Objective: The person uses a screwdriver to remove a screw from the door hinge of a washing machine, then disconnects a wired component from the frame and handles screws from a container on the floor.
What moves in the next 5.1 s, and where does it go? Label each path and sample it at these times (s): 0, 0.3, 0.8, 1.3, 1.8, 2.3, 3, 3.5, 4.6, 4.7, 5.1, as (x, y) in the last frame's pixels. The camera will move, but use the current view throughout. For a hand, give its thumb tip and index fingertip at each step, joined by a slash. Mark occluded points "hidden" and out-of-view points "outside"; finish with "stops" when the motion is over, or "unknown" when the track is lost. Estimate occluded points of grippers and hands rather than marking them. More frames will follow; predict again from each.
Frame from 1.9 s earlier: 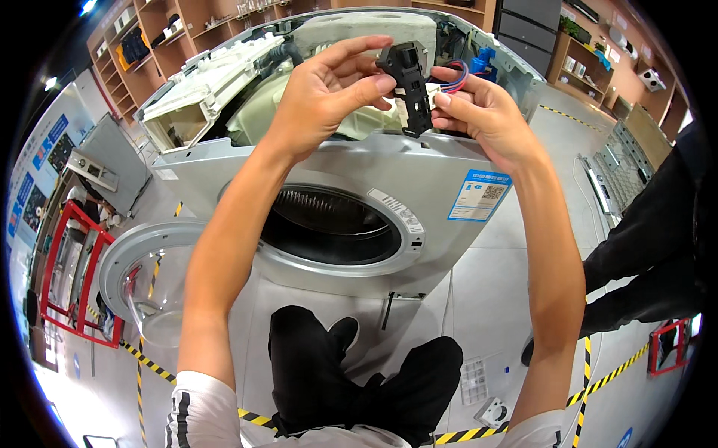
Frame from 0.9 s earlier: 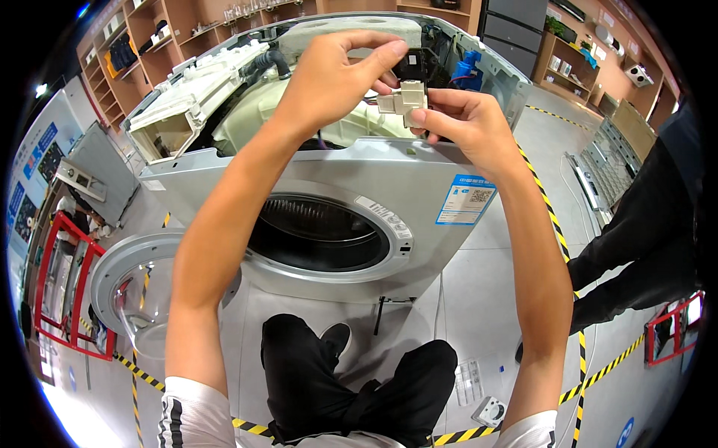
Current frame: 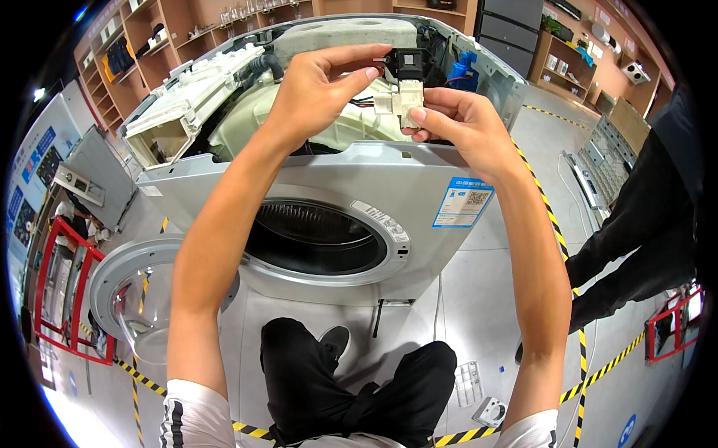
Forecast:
left hand: (377, 71)/(384, 51) (376, 70)/(384, 53) (376, 73)/(382, 50) (376, 70)/(381, 54) (374, 68)/(378, 54) (383, 90)/(376, 53) (389, 106)/(373, 52) (388, 117)/(374, 56) (384, 107)/(373, 63) (383, 105)/(373, 64) (367, 69)/(369, 67)
right hand: (414, 112)/(404, 98) (415, 111)/(403, 96) (417, 108)/(408, 92) (414, 113)/(408, 95) (416, 112)/(405, 96) (423, 104)/(405, 96) (422, 100)/(407, 92) (424, 101)/(405, 90) (424, 104)/(408, 84) (423, 104)/(407, 84) (416, 104)/(396, 92)

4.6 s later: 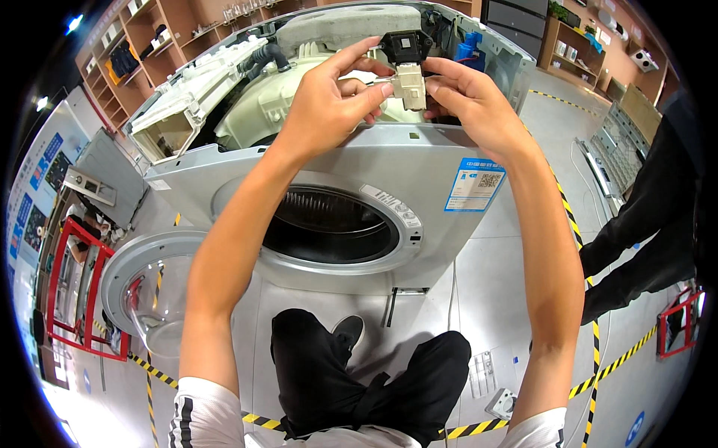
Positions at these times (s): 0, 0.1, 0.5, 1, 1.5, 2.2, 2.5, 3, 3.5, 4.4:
black and cream door lock assembly: (408, 71) (407, 71) (410, 81) (412, 95) (415, 108) (409, 66) (415, 68) (413, 71) (409, 80) (405, 103)
left hand: (389, 89)/(376, 46) (387, 86)/(376, 47) (369, 51)/(371, 50) (372, 54)/(372, 50) (365, 50)/(370, 53) (384, 86)/(378, 63) (386, 88)/(387, 75) (389, 89)/(388, 79) (380, 67)/(382, 65) (386, 245)/(388, 233)
right hand: (430, 85)/(413, 66) (429, 85)/(412, 66) (421, 85)/(401, 74) (422, 86)/(396, 75) (419, 85)/(397, 77) (440, 56)/(423, 54) (446, 54)/(427, 59) (444, 56)/(423, 59) (433, 66)/(417, 66) (420, 115)/(425, 119)

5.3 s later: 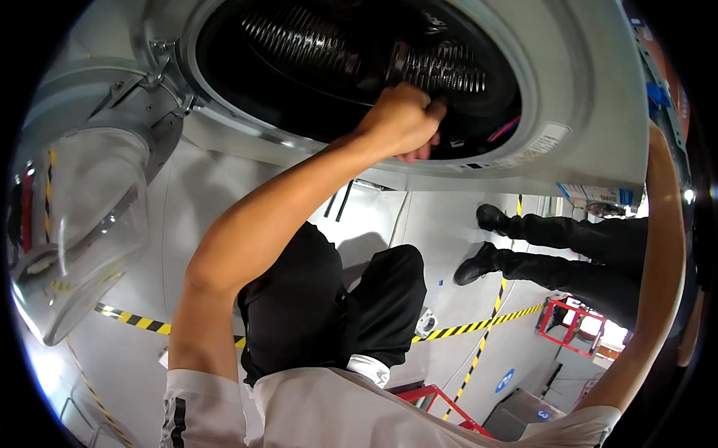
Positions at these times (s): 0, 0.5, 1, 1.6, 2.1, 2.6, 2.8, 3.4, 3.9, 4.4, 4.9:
black and cream door lock assembly: hidden hidden hidden hidden hidden (471, 163) (464, 158) (462, 154) (463, 150) stops
left hand: (447, 105)/(429, 136) (498, 145)/(490, 131) (508, 127)/(496, 159) (520, 128)/(507, 144) (503, 119)/(505, 140) (487, 130)/(481, 141) (474, 128)/(469, 140) (471, 131)/(466, 136) (475, 131)/(470, 135) (472, 123)/(467, 128) (470, 126)/(466, 133)
right hand: (607, 107)/(605, 89) (616, 117)/(611, 106) (618, 111)/(610, 105) (624, 111)/(610, 111) (619, 73)/(596, 75) (638, 226)/(642, 198) (525, 232)/(528, 222) (467, 203)/(472, 193) (463, 195)/(468, 184) (462, 193)/(466, 181) (460, 189)/(463, 177)

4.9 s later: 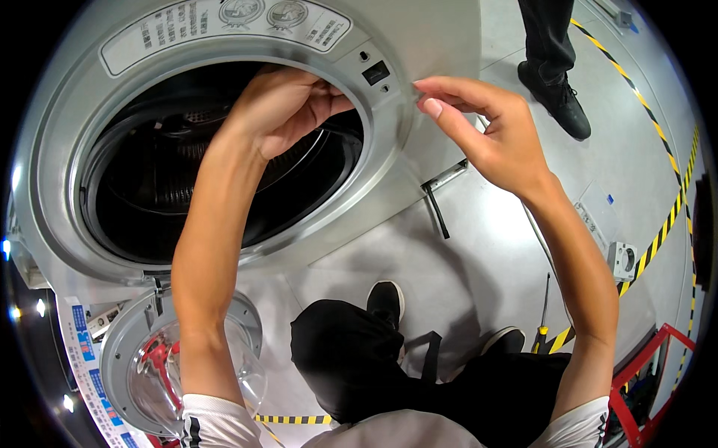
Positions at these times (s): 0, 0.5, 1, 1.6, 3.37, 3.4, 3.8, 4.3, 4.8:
black and cream door lock assembly: (376, 73) (373, 73) (377, 72) (379, 71) (378, 71) (378, 71) (375, 69) (369, 69) (313, 58)
left hand: (336, 54)/(359, 56) (330, 53)/(355, 54) (337, 50)/(355, 52) (347, 64)/(363, 60) (357, 82)/(363, 76) (358, 81)/(362, 77) (369, 82)/(363, 68) (361, 86)/(355, 67) (299, 82)/(296, 66)
right hand: (434, 108)/(425, 90) (413, 104)/(407, 86) (414, 109)/(404, 87) (418, 110)/(406, 89) (418, 109)/(404, 84) (417, 109)/(402, 82) (417, 113)/(392, 75) (500, 86)/(483, 52) (644, 235)/(652, 217)

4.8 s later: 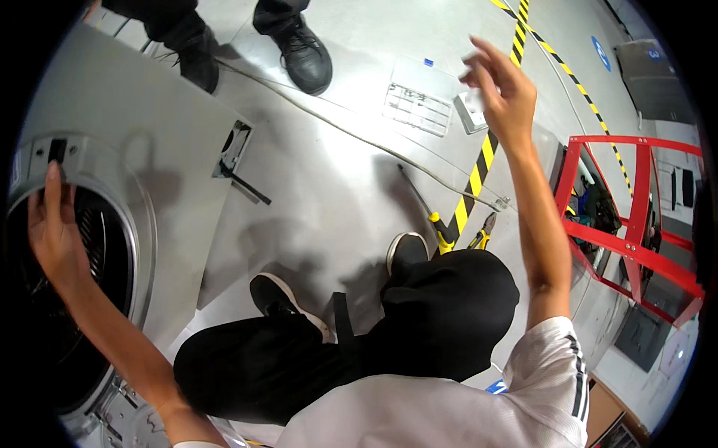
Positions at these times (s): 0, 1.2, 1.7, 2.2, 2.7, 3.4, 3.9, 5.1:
black and cream door lock assembly: (57, 150) (35, 197) (29, 204) (30, 204) (46, 197) (63, 167) (81, 141) (45, 174)
left hand: (55, 180)/(53, 166) (34, 208)/(33, 200) (29, 222)/(34, 213) (29, 219)/(34, 211) (46, 212)/(47, 214) (72, 175)/(71, 167) (77, 153)/(81, 150) (43, 194)/(43, 181)
right hand: (474, 65)/(472, 41) (418, 151)/(413, 147) (395, 130)/(400, 131) (394, 131)/(397, 134) (400, 137)/(402, 139) (404, 125)/(406, 124) (414, 124)/(416, 124) (396, 145)/(392, 140)

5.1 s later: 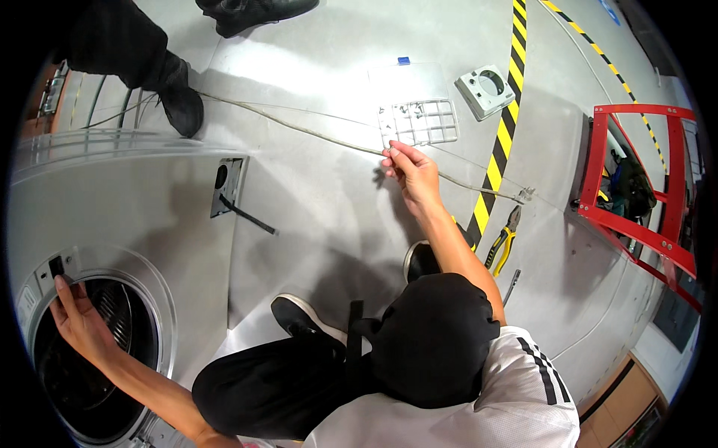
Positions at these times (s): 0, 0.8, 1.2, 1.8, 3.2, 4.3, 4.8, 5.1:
black and cream door lock assembly: (56, 267) (52, 271) (48, 280) (46, 289) (46, 291) (46, 288) stops
small metal screw: (387, 150) (373, 160) (370, 165) (374, 162) hidden (403, 146) (406, 154) (412, 164)
clear plastic screw organizer box: (418, 123) (418, 123) (418, 123) (418, 123) (418, 116) (427, 109) stops
left hand: (60, 285)/(57, 271) (55, 288)/(54, 274) (52, 295)/(53, 284) (53, 306)/(52, 294) stops
right hand: (393, 151)/(389, 144) (384, 163)/(379, 151) (376, 168)/(371, 165) (381, 164)/(378, 157) (399, 145)/(397, 140) (407, 150)/(402, 143) (412, 157)/(408, 151) (416, 167)/(415, 162)

